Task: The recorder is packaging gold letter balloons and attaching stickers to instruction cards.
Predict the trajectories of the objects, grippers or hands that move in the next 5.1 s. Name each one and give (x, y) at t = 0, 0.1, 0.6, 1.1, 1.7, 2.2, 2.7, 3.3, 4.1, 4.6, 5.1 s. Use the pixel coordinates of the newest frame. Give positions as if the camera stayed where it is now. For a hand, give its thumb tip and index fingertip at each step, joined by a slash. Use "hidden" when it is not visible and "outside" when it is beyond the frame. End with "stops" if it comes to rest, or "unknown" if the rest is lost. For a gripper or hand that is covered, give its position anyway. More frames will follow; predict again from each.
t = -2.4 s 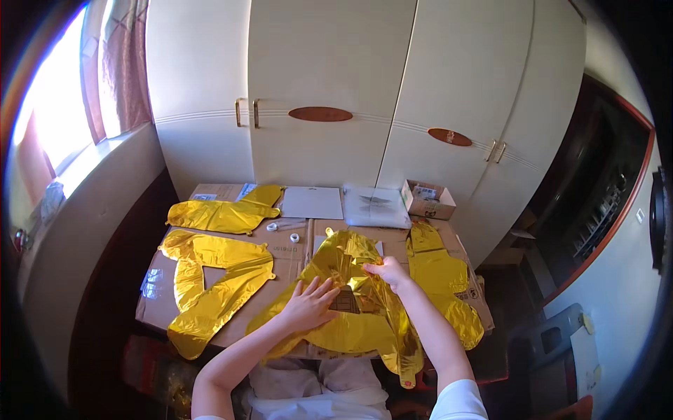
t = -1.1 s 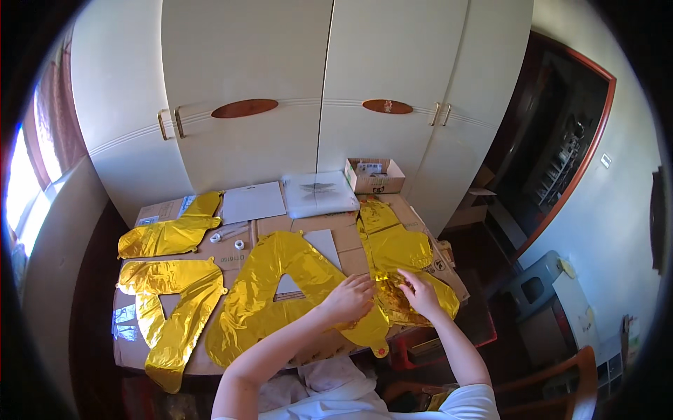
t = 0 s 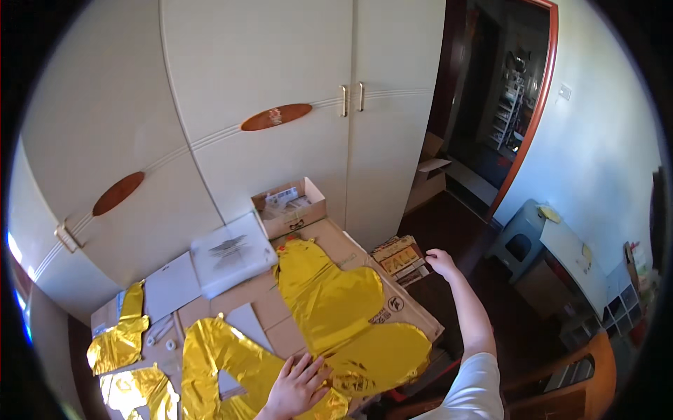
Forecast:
stack of FALL instruction cards: (400, 260) (400, 260) (400, 260) (394, 253) (396, 254) (399, 258) (401, 257) (404, 266) (398, 260) (407, 250) (466, 247)
left hand: (328, 389)/(328, 366) (328, 391)/(329, 370) (323, 397)/(328, 378) (319, 397)/(331, 378) (314, 403)/(331, 385) (314, 407)/(330, 388) (312, 409)/(329, 390) (314, 407)/(331, 387) (318, 404)/(335, 386) (321, 400)/(337, 383) (319, 391)/(326, 376)
right hand: (427, 258)/(429, 251) (425, 257)/(428, 255) (410, 247)/(418, 247) (384, 275)/(388, 263) (385, 278)/(382, 275) (386, 281)/(382, 279) (387, 284)/(386, 282) (412, 275)/(417, 274) (409, 270)/(409, 273) (422, 257)/(423, 255) (477, 280)/(476, 261)

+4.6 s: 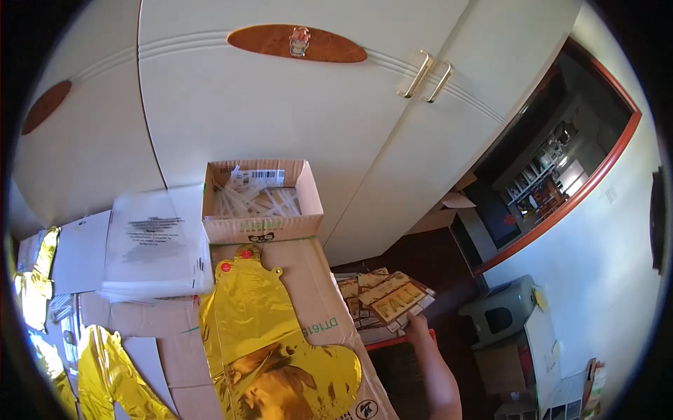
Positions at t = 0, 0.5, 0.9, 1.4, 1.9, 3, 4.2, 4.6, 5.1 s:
stack of FALL instruction cards: (396, 300) (485, 369) outside outside hidden hidden outside outside outside
right hand: (409, 310)/(409, 306) (476, 402)/(483, 373) outside outside unknown

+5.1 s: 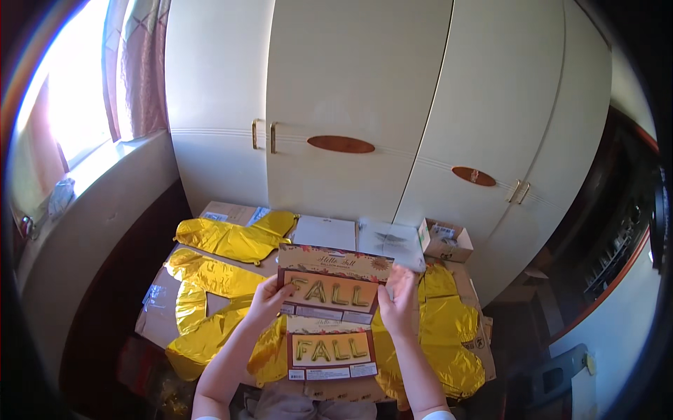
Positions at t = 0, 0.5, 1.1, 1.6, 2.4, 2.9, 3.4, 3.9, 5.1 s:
stack of FALL instruction cards: (331, 349) (331, 349) (331, 349) (331, 349) (331, 349) (331, 349) (331, 348) (330, 347) (311, 348)
thin batch of FALL instruction cards: (333, 285) (317, 279) (290, 251) (265, 233) (326, 235) stops
left hand: (292, 287)/(297, 280) (290, 288)/(295, 281) (261, 267)/(263, 262) (263, 248)/(262, 236) (318, 248)/(325, 235) (315, 258)/(315, 245) (297, 343)/(289, 340) (293, 344)/(286, 333) (307, 352)/(309, 347)
right hand: (381, 284)/(397, 266) (343, 268)/(334, 261) (364, 310)/(368, 293) (332, 312)/(341, 283) (344, 272)/(349, 261) (365, 329)/(373, 312) (366, 339)/(373, 331) (366, 338)/(373, 329) (348, 340)/(349, 326)

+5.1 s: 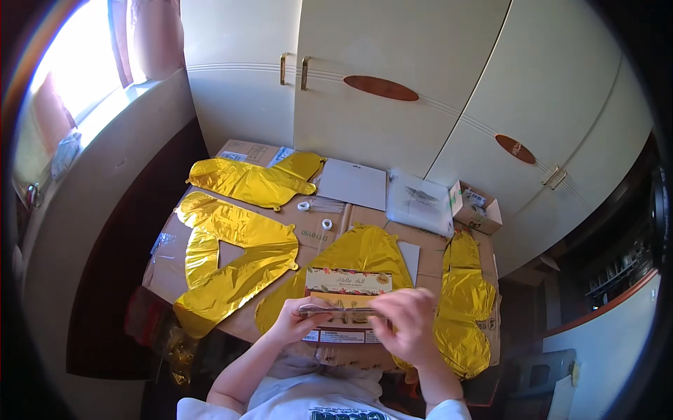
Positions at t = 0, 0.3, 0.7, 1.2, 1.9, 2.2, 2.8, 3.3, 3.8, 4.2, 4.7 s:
thin batch of FALL instruction cards: (342, 310) (334, 307) (358, 304) (357, 300) (361, 298) (358, 299) (352, 298) (353, 298) (354, 298) (363, 303) (356, 299)
left hand: (327, 316)/(330, 310) (330, 314)/(333, 306) (332, 310)/(334, 300) stops
right hand: (377, 314)/(382, 300) (328, 306)/(334, 298) (331, 295)/(333, 294) (334, 301)/(339, 296) (337, 324)/(332, 318) (326, 316)/(326, 310) (337, 296)/(340, 293) (338, 297)/(343, 294) (345, 282)/(350, 279) (321, 378)/(309, 370) (353, 295)/(355, 286)

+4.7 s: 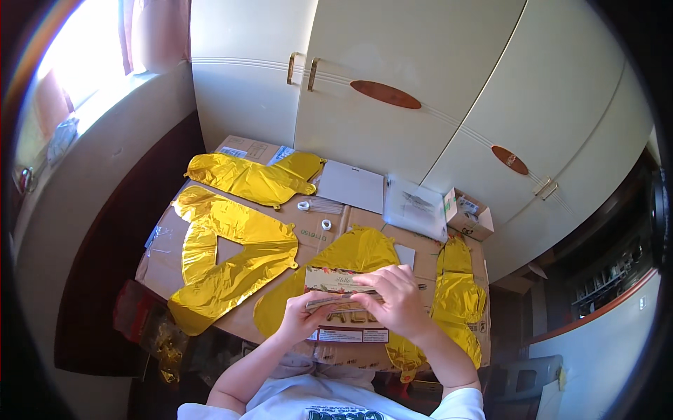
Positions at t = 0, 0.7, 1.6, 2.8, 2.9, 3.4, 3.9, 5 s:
thin batch of FALL instruction cards: (357, 297) (357, 298) (358, 292) (331, 304) (326, 307) (318, 314) (315, 317) (313, 321)
left hand: (333, 307)/(334, 298) (331, 306)/(333, 298) (328, 302)/(331, 294) (306, 327)/(302, 295) (306, 327)/(304, 300) (299, 325)/(303, 300) (294, 325)/(300, 302) (293, 325)/(300, 301)
right hand: (357, 293)/(359, 284) (389, 298)/(388, 285) (387, 296)/(388, 290) (391, 305)/(396, 300) (380, 313)/(387, 305) (369, 320)/(373, 312) (366, 326)/(363, 317) (357, 338)/(362, 315)

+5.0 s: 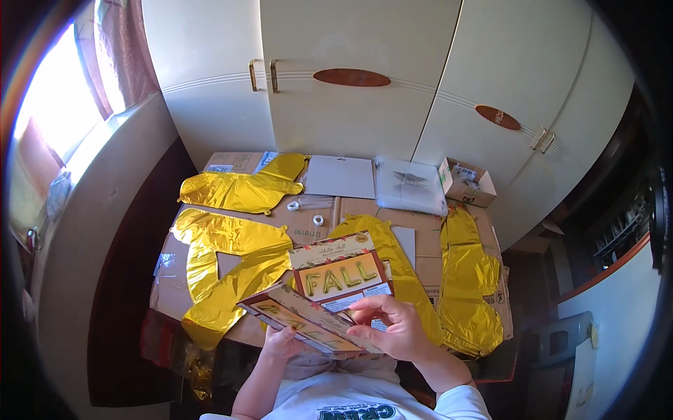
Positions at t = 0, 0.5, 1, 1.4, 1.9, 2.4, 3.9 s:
thin batch of FALL instruction cards: (307, 320) (290, 319) (253, 348) (279, 305) (256, 332) (218, 377) (180, 419)
left hand: (293, 327)/(297, 302) (275, 321)/(280, 306) (243, 329)/(244, 325) (261, 320)/(263, 298) (242, 345)/(238, 325) (209, 386)/(204, 371) outside
right hand: (349, 334)/(351, 308) (343, 379)/(331, 376) (305, 416)/outside (327, 307)/(335, 288) (301, 324)/(298, 318) (245, 360)/(237, 366) (207, 366)/(217, 372)

